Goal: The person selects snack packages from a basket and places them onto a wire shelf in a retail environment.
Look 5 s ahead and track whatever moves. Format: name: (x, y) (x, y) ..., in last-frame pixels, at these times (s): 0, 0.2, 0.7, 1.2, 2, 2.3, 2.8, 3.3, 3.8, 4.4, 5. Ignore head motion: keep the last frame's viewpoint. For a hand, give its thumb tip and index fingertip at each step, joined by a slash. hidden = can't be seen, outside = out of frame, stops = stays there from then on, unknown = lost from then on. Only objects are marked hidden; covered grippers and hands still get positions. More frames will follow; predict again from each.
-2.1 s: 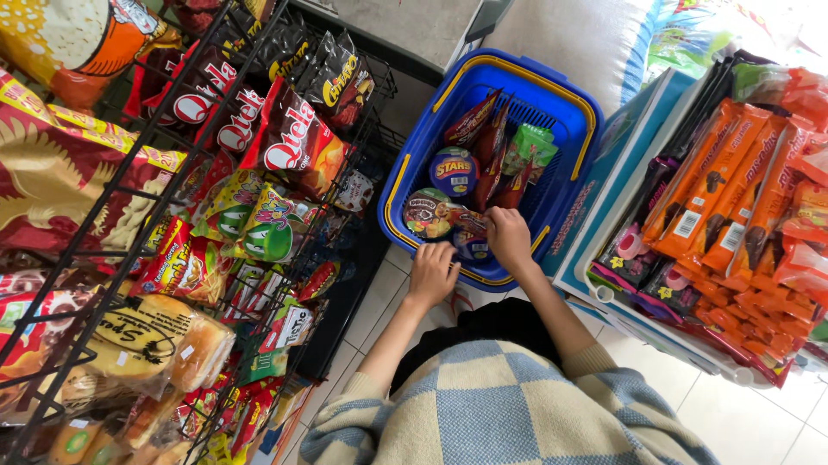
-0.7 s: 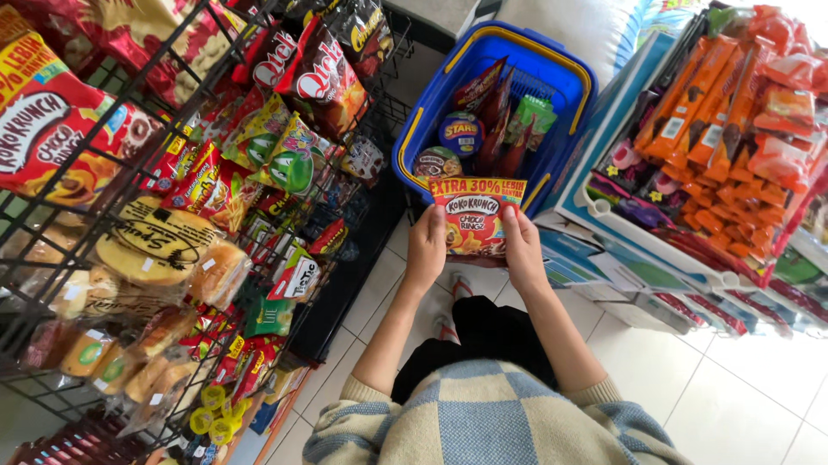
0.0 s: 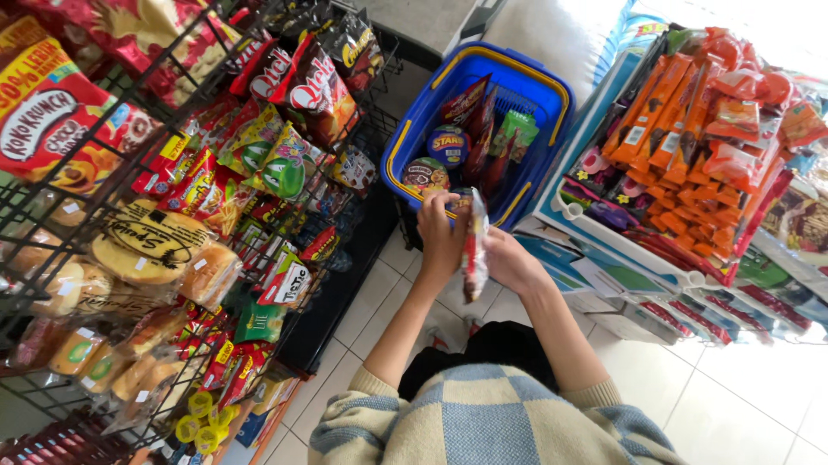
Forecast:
red Koko Krunch Choco Ringz packet: (474, 244) (480, 226) (491, 194) (485, 197) (466, 181) (463, 162) (360, 176) (36, 86) (28, 105) (62, 138) (86, 151)
left hand: (464, 207)/(453, 197) (458, 192)/(484, 212) (490, 219)/(465, 189) (478, 207)/(465, 184) (477, 194)/(451, 181) (473, 214)/(462, 167) (347, 209)/(320, 189) (11, 153)/outside (37, 165)/(17, 168) (39, 186)/(7, 176) (63, 174)/(37, 172)
right hand: (481, 237)/(465, 225) (485, 229)/(482, 220) (522, 188)/(508, 190) (525, 186)/(515, 203) (507, 176)/(515, 160) (466, 198)/(470, 170) (378, 178)/(372, 156) (120, 73)/(100, 35) (96, 92)/(88, 63) (118, 108)/(120, 82) (114, 107)/(141, 92)

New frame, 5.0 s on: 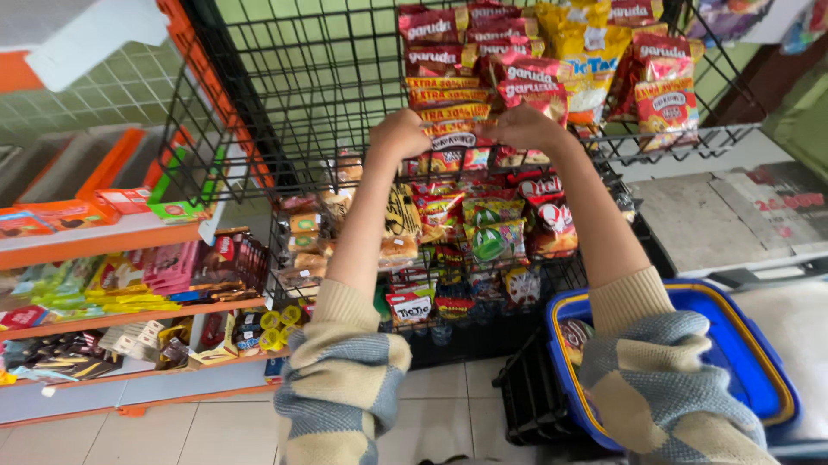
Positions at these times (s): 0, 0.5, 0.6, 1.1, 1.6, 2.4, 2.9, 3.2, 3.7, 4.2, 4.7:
red Beng-Beng Share It pouch: (669, 402) (669, 402) (669, 402) (669, 402) (669, 402) (669, 402) (669, 402) (669, 402) (682, 401) (728, 375) (708, 325)
left hand: (434, 147)/(423, 138) (518, 201)/(515, 171) (531, 243)/(536, 216) (588, 399)/(599, 383) (593, 407)/(585, 389) (593, 391)/(585, 382) (593, 395)/(583, 387) (593, 397)/(584, 388) (623, 407)/(633, 400) (669, 386)/(700, 362) (682, 336)/(687, 317)
right hand: (484, 139)/(499, 143) (586, 235)/(585, 233) (593, 304)/(587, 294) (582, 450)/(611, 430) (597, 435)/(608, 435) (603, 425)/(608, 433) (613, 422)/(617, 424) (658, 413)/(674, 413) (677, 417)/(675, 422) (714, 362)/(704, 364) (715, 341)/(714, 336)

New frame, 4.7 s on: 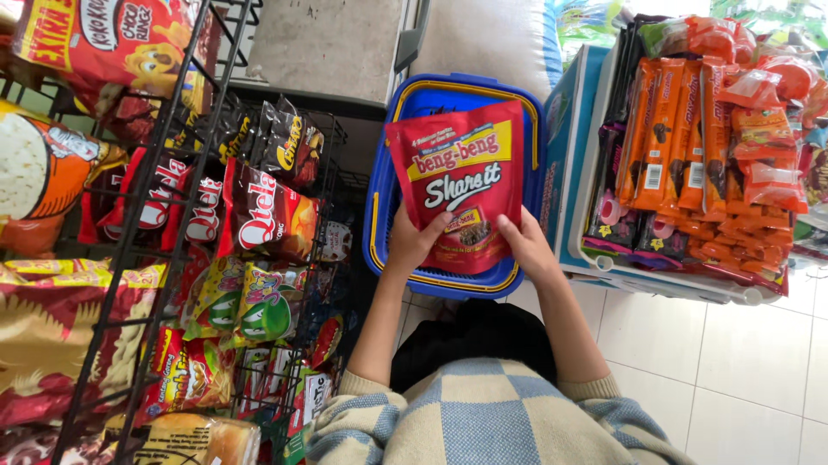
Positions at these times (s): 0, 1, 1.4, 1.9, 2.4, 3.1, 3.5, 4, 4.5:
red Beng-Beng Share It pouch: (459, 189) (505, 207) (520, 218) (540, 249) (499, 274) (478, 337) (519, 422) outside outside
left hand: (460, 219)/(438, 189) (507, 252)/(482, 218) (526, 284)/(517, 237) (532, 317)/(517, 275) (510, 350)/(484, 323) (461, 462)/(465, 449) outside outside outside
right hand: (487, 214)/(476, 202) (532, 240)/(566, 215) (533, 281)/(556, 227) (550, 301)/(558, 258) (548, 300)/(533, 290) (514, 391)/(503, 369) outside/(533, 452) outside outside

